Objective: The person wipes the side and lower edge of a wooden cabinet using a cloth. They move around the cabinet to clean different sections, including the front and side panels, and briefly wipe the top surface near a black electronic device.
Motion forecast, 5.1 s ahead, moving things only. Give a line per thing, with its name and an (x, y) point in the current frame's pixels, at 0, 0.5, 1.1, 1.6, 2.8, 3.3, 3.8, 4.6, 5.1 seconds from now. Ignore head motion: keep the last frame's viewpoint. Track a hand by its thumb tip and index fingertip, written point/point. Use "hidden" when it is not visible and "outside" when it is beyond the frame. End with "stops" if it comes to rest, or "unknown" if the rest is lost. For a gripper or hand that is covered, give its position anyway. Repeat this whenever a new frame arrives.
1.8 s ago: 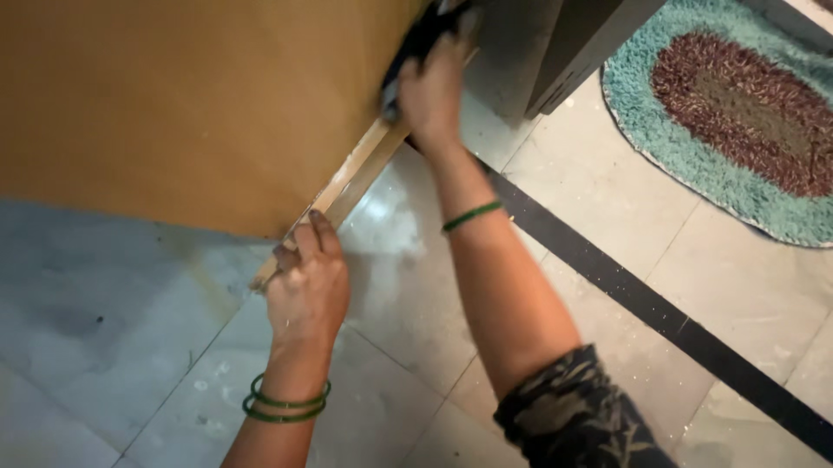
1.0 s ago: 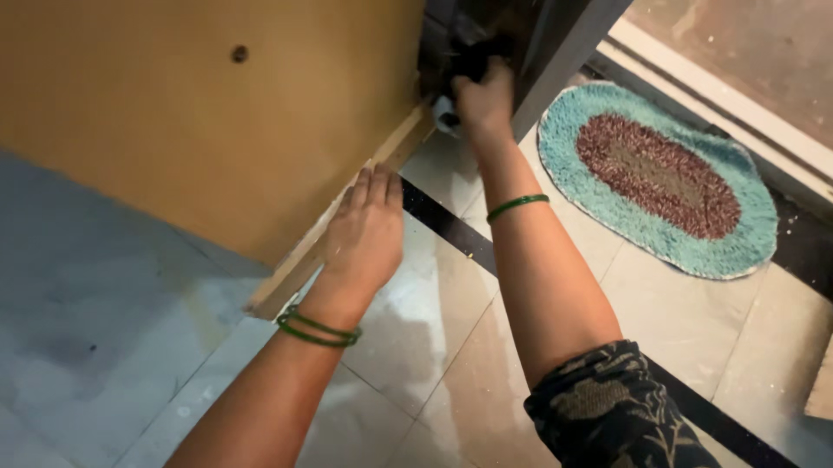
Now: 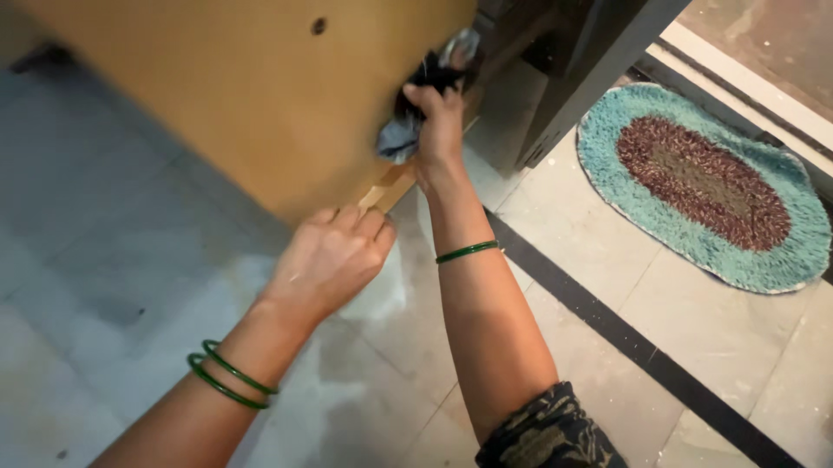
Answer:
black and grey cloth: (427, 88) (258, 200) (416, 80) (347, 178) (300, 258) (327, 249) (307, 286) (387, 133) (286, 230)
left hand: (367, 240)/(369, 236) (227, 330)/(240, 322) (183, 263)/(194, 218) (243, 271)/(228, 199) (247, 273)/(243, 204) (276, 284)/(267, 270) (245, 300)/(257, 258) (233, 243)/(195, 163) (219, 248)/(212, 181)
right hand: (414, 90)/(423, 63) (247, 243)/(262, 171) (382, 122)/(416, 47) (331, 176)/(364, 147) (297, 271)/(323, 233) (408, 250)/(380, 221) (332, 271)/(335, 212) (381, 139)/(386, 125) (280, 225)/(296, 193)

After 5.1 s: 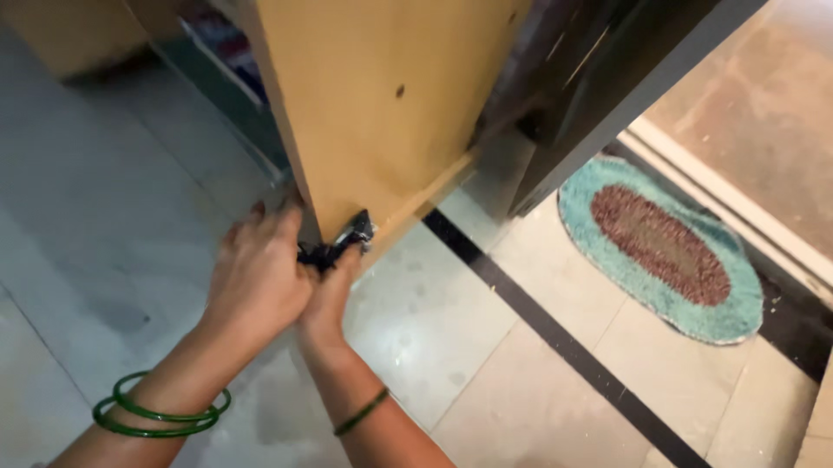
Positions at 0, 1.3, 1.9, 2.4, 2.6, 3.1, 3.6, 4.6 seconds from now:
black and grey cloth: (338, 244) (304, 8) (358, 19) outside outside (359, 241) outside hidden
left hand: (296, 254)/(294, 196) (227, 114)/(300, 98) (219, 71)/(332, 48) (156, 35)/(342, 99) (118, 31)/(297, 95) (246, 150)/(232, 89) (190, 99)/(334, 142) unknown
right hand: (337, 239)/(345, 212) (358, 97)/outside (397, 58)/(352, 20) unknown

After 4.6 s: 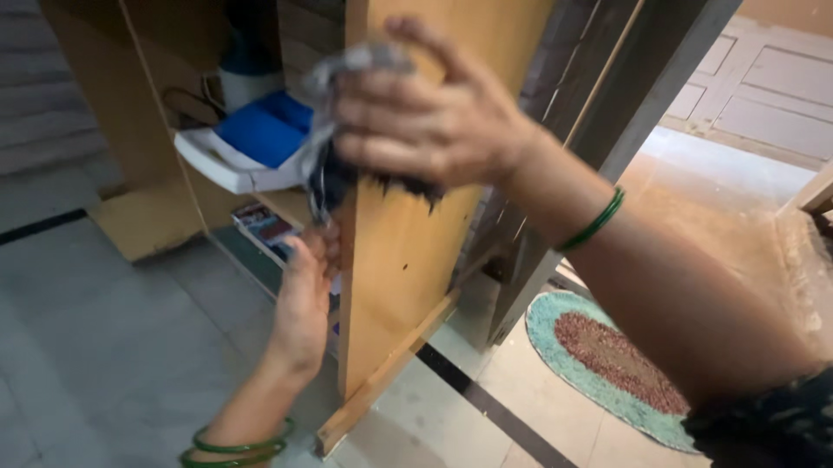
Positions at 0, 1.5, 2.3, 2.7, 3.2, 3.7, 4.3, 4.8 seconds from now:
black and grey cloth: (341, 130) outside outside outside outside outside outside outside
left hand: (292, 240)/(350, 213) outside outside outside outside outside outside outside
right hand: (380, 141)/(356, 134) outside outside outside outside (167, 8)/outside outside outside

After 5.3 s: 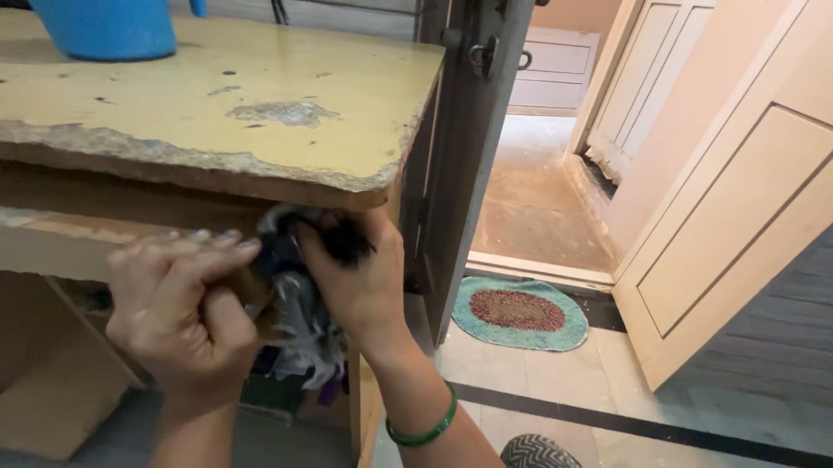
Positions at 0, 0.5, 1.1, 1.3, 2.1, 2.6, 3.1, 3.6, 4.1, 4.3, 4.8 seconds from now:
black and grey cloth: (306, 279) (321, 312) (49, 221) (40, 239) (83, 318) (323, 229) (363, 164) (325, 231) (357, 177) (353, 184) (382, 112)
left hand: (209, 268)/(243, 253) (200, 277)/(237, 233) (38, 360)/outside (25, 356)/outside outside (223, 229)/(179, 100) (228, 219)/(211, 106) (230, 201)/(210, 104) (259, 192)/(236, 101) (259, 190)/(238, 102) (284, 199)/(252, 111)
right hand: (301, 230)/(322, 212) (315, 275)/(336, 258) (86, 241)/(105, 225) outside (92, 311)/(76, 287) (313, 221)/(330, 213) (373, 146)/(385, 145) (324, 217)/(335, 198) (347, 160)/(357, 141) (350, 174)/(360, 146) (396, 66)/(396, 72)

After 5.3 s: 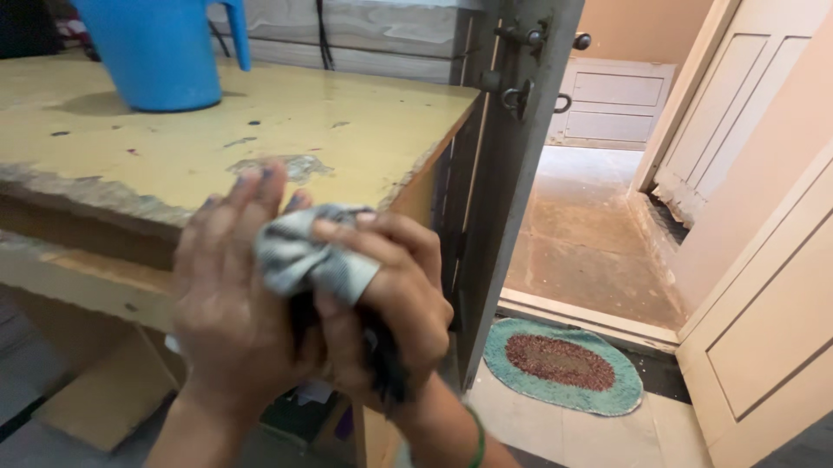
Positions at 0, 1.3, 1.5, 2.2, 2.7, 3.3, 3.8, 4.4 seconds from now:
black and grey cloth: (325, 273) (189, 295) outside hidden hidden hidden outside outside
left hand: (313, 264)/(297, 189) (110, 364)/(149, 304) outside/(22, 271) unknown
right hand: (311, 277)/(326, 271) (211, 336)/(200, 301) (3, 255)/(25, 223) unknown

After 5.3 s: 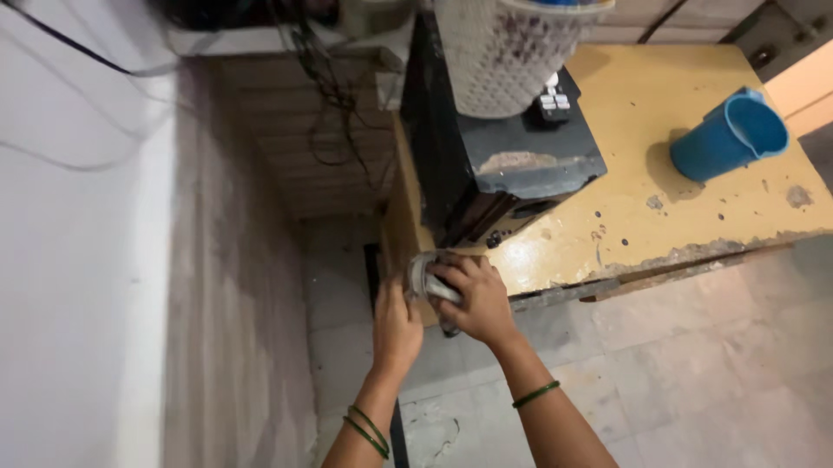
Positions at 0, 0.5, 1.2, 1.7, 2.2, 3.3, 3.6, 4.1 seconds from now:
black and grey cloth: (431, 279) (421, 268) (413, 342) (402, 330) (406, 320) (412, 321) (391, 333) (354, 272)
left hand: (411, 293)/(403, 262) (400, 266)/(413, 240) (397, 327)/(407, 312) (397, 310)/(400, 306) (420, 294)/(412, 268) (435, 313)/(427, 286) (406, 302)/(396, 280) (356, 273)/(357, 262)
right hand: (434, 296)/(431, 261) (417, 286)/(420, 254) (418, 350)/(418, 333) (403, 334)/(411, 318) (392, 322)/(417, 315) (403, 327)/(419, 322) (385, 333)/(390, 334) (355, 296)/(366, 283)

